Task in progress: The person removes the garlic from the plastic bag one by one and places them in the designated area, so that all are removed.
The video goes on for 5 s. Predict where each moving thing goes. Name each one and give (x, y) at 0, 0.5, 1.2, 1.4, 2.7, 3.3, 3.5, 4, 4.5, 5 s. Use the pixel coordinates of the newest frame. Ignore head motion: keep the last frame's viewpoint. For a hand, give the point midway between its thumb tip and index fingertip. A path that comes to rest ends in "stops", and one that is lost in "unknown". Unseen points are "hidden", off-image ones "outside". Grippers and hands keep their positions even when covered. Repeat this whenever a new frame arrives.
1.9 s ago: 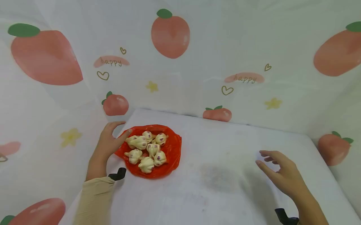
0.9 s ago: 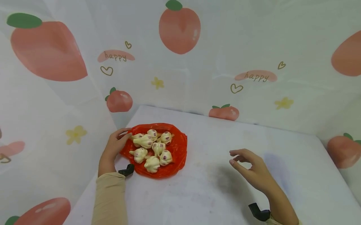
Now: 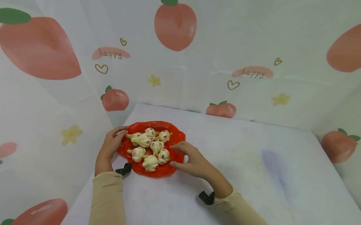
white garlic bulb: (164, 156) (164, 156) (163, 157) (163, 157) (194, 142) (237, 143) (249, 145) (254, 148) stops
right hand: (168, 157) (161, 158) (160, 158) (160, 158) (195, 143) (238, 143) (248, 145) (254, 149) (255, 150) (258, 147)

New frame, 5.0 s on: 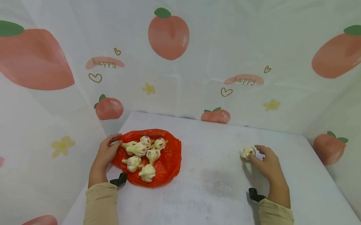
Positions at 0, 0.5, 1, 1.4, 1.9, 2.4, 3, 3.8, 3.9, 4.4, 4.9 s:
white garlic bulb: (147, 173) (147, 173) (147, 173) (147, 173) (147, 173) (147, 173) (147, 174) (148, 173) (149, 171) (171, 154) (202, 147)
right hand: (252, 151) (230, 145) (192, 150) (166, 160) (148, 170) (141, 175) (142, 178) (144, 175) (145, 173) (169, 155) (202, 147)

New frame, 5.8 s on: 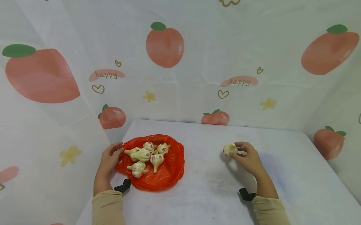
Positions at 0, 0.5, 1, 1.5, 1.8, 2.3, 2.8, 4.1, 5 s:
right hand: (231, 150) (235, 150) (233, 151) (231, 154) (231, 155) (232, 151) (224, 144) (159, 160) (152, 162)

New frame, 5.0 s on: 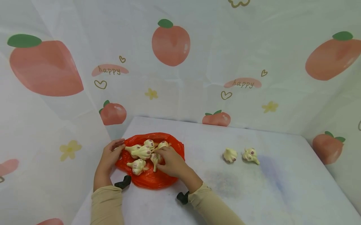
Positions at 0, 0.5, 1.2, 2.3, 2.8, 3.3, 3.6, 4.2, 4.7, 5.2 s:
white garlic bulb: (156, 159) (156, 162) (157, 162) (175, 149) (194, 148) (207, 151) (210, 153) stops
right hand: (152, 160) (153, 164) (153, 164) (172, 151) (193, 150) (206, 151) (209, 153) (209, 154) (198, 152) (169, 155)

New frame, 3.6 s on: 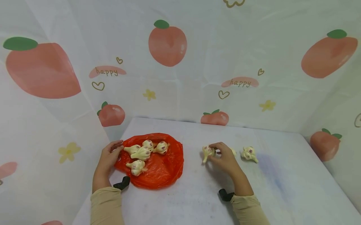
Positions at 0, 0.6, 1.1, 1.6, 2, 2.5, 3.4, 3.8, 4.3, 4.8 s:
white garlic bulb: (143, 154) (143, 154) (143, 154) (143, 154) (143, 154) (151, 157) (152, 163) (153, 162) (161, 154) (192, 149)
right hand: (208, 152) (207, 153) (196, 151) (168, 155) (155, 159) (149, 159) (150, 166) (150, 164) (161, 157) (191, 149)

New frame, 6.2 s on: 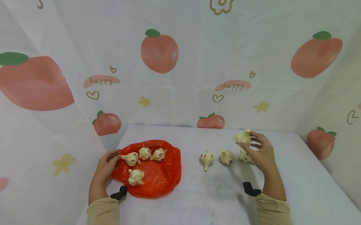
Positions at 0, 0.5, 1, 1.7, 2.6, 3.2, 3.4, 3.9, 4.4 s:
white garlic bulb: (244, 138) (257, 141) (266, 148) (263, 155) (259, 156) stops
right hand: (245, 138) (260, 141) (269, 147) (267, 154) (263, 155) (261, 156) (261, 156) (260, 153) (259, 148)

